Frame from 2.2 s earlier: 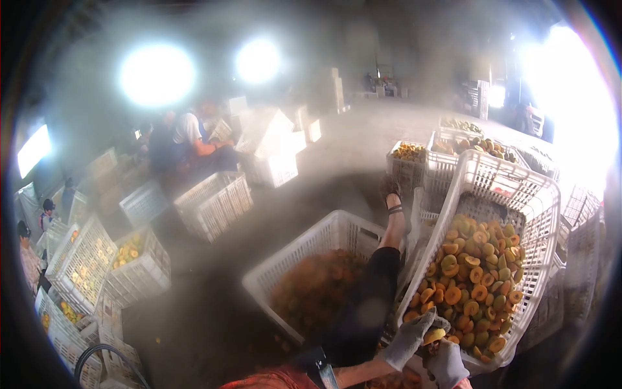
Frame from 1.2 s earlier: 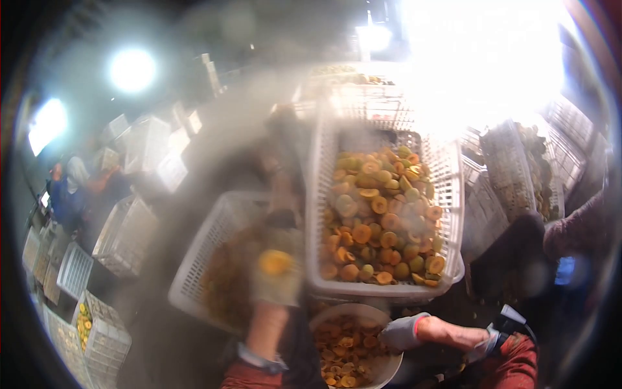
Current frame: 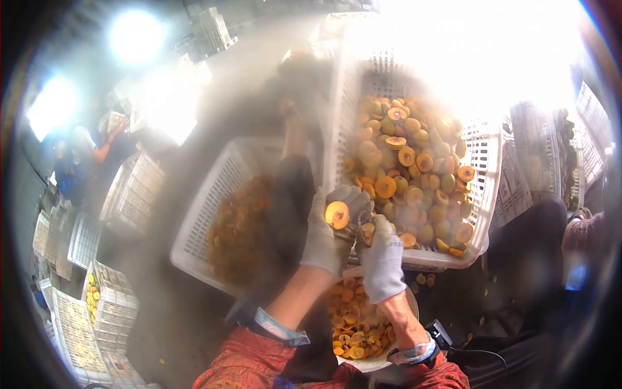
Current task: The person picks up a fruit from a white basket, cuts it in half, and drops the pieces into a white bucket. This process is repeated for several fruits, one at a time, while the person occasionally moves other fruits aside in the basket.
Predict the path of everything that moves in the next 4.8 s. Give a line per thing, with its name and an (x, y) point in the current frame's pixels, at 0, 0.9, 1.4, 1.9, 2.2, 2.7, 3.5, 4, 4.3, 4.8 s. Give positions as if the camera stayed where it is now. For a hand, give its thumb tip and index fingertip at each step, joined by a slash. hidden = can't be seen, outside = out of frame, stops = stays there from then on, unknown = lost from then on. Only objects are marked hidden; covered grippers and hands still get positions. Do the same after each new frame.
small metal pitting knife: (365, 234) (364, 248) (371, 257) (379, 272) hidden hidden (359, 245) (349, 252) (362, 269) hidden
yellow peach half: (337, 215) (355, 232) (365, 240) (360, 263) (241, 203) hidden hidden hidden hidden hidden
yellow peach half: hidden hidden hidden hidden hidden hidden (348, 234) (343, 243) (355, 252) (304, 234)
left hand: (323, 194)/(350, 190) (352, 206)/(373, 214) (354, 200)/(378, 219) (350, 213)/(365, 226) (224, 189)/(243, 175) (341, 206)/(356, 200) (336, 207)/(356, 214) (334, 210)/(355, 228) (360, 220)/(371, 249) (280, 210)/(300, 204)
right hand: (368, 231)/(370, 220) (351, 265)/(350, 267) (365, 278)/(364, 276) (382, 293)/(375, 282) (401, 327)/(397, 323) (393, 191)/(395, 181) (362, 256)/(366, 231) (346, 261)/(350, 248) (351, 284)/(349, 279) (389, 318)/(380, 312)

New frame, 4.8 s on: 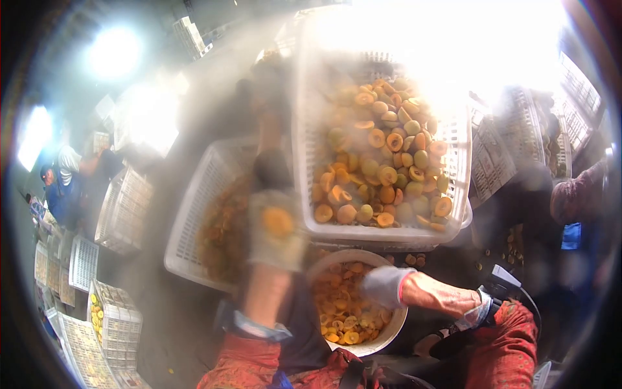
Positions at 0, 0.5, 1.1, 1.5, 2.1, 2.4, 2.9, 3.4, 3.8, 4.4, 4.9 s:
small metal pitting knife: hidden hidden (356, 208) (331, 226) (328, 234) (352, 234) (348, 258) (361, 266) (369, 271) hidden hidden
yellow peach half: hidden hidden (324, 215) (311, 216) (316, 220) (335, 224) (308, 225) (282, 225) (264, 224) hidden hidden
left hand: (253, 201)/(271, 194) (320, 198)/(337, 194) (317, 199)/(334, 192) (297, 194)/(321, 193) (319, 205)/(323, 195) (326, 199)/(351, 201) (318, 205)/(335, 228) (335, 225)/(352, 240) (240, 208)/(250, 210) (317, 192)/(329, 188) (339, 202)/(352, 201)
right hand: (375, 298)/(365, 293) (388, 176)/(385, 165) (349, 212)/(349, 194) (339, 234)/(337, 220) (324, 250)/(326, 248) (342, 255)/(343, 253) (340, 277)/(334, 252) (353, 294)/(351, 288) (381, 280)/(374, 274) (359, 210)/(365, 204) (361, 219)/(357, 209)

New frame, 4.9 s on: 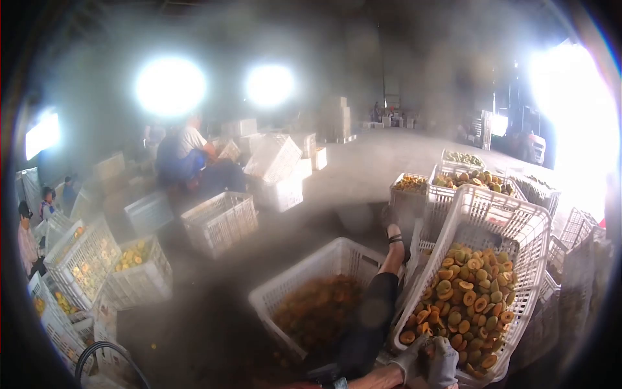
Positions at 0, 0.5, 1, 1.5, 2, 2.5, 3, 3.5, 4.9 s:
small metal pitting knife: hidden (422, 351) (417, 350) (415, 350) (416, 360) (417, 370) (418, 380) outside hidden
yellow peach half: hidden (413, 333) (412, 330) (420, 337) hidden hidden hidden (396, 336) hidden
left hand: (426, 332)/(434, 336) (409, 311)/(422, 318) (407, 305)/(425, 321) (417, 312)/(431, 331) (424, 332)/(424, 330) (419, 320)/(425, 327) (434, 339)/(429, 357) (387, 301)/(397, 307) (432, 342)/(438, 341)
right hand: (435, 349)/(437, 341) (415, 354)/(423, 348) (414, 357)/(424, 342) (410, 359)/(419, 345) (402, 360)/(404, 357) (409, 364)/(403, 362) (406, 378)/(405, 374) outside (457, 374)/(462, 364)

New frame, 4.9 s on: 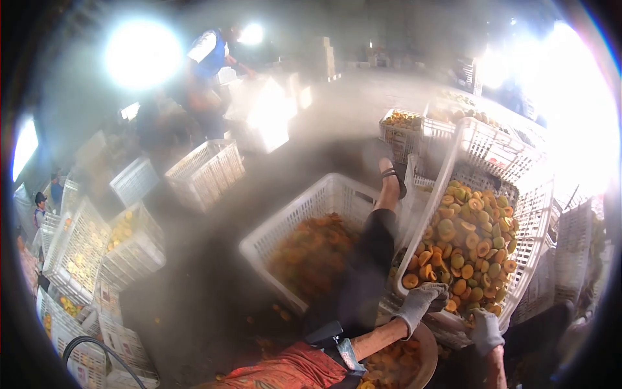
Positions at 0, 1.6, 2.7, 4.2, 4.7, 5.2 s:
small metal pitting knife: hidden (430, 308) (432, 337) hidden (444, 288) (422, 289)
yellow peach half: hidden (434, 296) (428, 324) hidden hidden hidden
left hand: (438, 289)/(444, 287) (435, 283)/(442, 292) (439, 285)/(438, 299) (432, 282)/(440, 285) (414, 254)/(428, 258) (422, 257)/(434, 268)
right hand: (463, 325)/(468, 314) (417, 313)/(419, 306) (427, 347)/(425, 336) (491, 277)/(495, 269) (444, 292)/(450, 280) (421, 298)/(429, 288)

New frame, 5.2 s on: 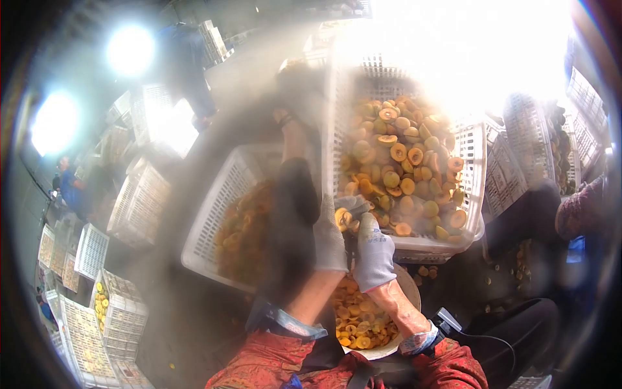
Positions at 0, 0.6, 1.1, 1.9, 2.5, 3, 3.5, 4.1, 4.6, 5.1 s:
small metal pitting knife: (354, 228) (368, 235) (359, 250) hidden hidden (380, 235) (358, 239) (364, 255) hidden hidden
yellow peach half: (342, 219) (353, 222) (345, 241) hidden hidden hidden hidden hidden hidden hidden
yellow peach half: hidden hidden hidden hidden hidden (350, 223) (349, 234) (296, 214) (256, 197) hidden
left hand: (328, 197)/(351, 202) (342, 200)/(365, 210) (333, 207)/(348, 219) (224, 207)/(257, 183) (349, 209)/(360, 204) (340, 202)/(355, 203) (339, 208)/(354, 210) (336, 215)/(341, 238) (227, 197)/(248, 173) (301, 187)/(315, 183)
right hand: (358, 238)/(361, 224) (363, 246)/(362, 237) (351, 265)/(352, 250) (431, 218)/(431, 212) (438, 229)/(439, 220) (379, 239)/(381, 225) (359, 254)/(364, 239) (362, 265)/(359, 255) (426, 232)/(418, 222) (416, 185)/(413, 179)

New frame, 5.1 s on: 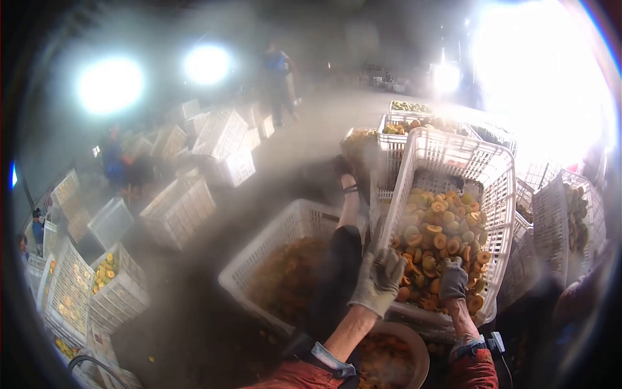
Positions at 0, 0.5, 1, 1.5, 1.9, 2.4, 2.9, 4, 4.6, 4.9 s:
small metal pitting knife: hidden hidden (436, 287) (399, 301) (393, 316) (409, 307) (424, 298) (401, 305) (394, 321) hidden
yellow peach half: hidden hidden (409, 293) (402, 293) (380, 293) hidden hidden hidden hidden hidden
yellow peach half: hidden hidden hidden hidden hidden hidden (398, 292) (404, 296) (357, 279) (336, 270)
left hand: (366, 253)/(380, 253) (404, 285)/(410, 283) (405, 272)/(421, 277) (400, 268)/(411, 279) (374, 264)/(380, 273) (403, 277)/(403, 268) (402, 275)/(412, 277) (403, 274)/(413, 288) (390, 272)/(393, 291) (331, 254)/(344, 250)
right hand: (448, 270)/(447, 265) (432, 273)/(437, 265) (425, 298)/(430, 280) (399, 305)/(403, 300) (393, 334)/(393, 328) (427, 298)/(428, 299) (418, 300)/(423, 287) (397, 315)/(400, 306) (391, 326)/(391, 316) (423, 336)/(419, 329)

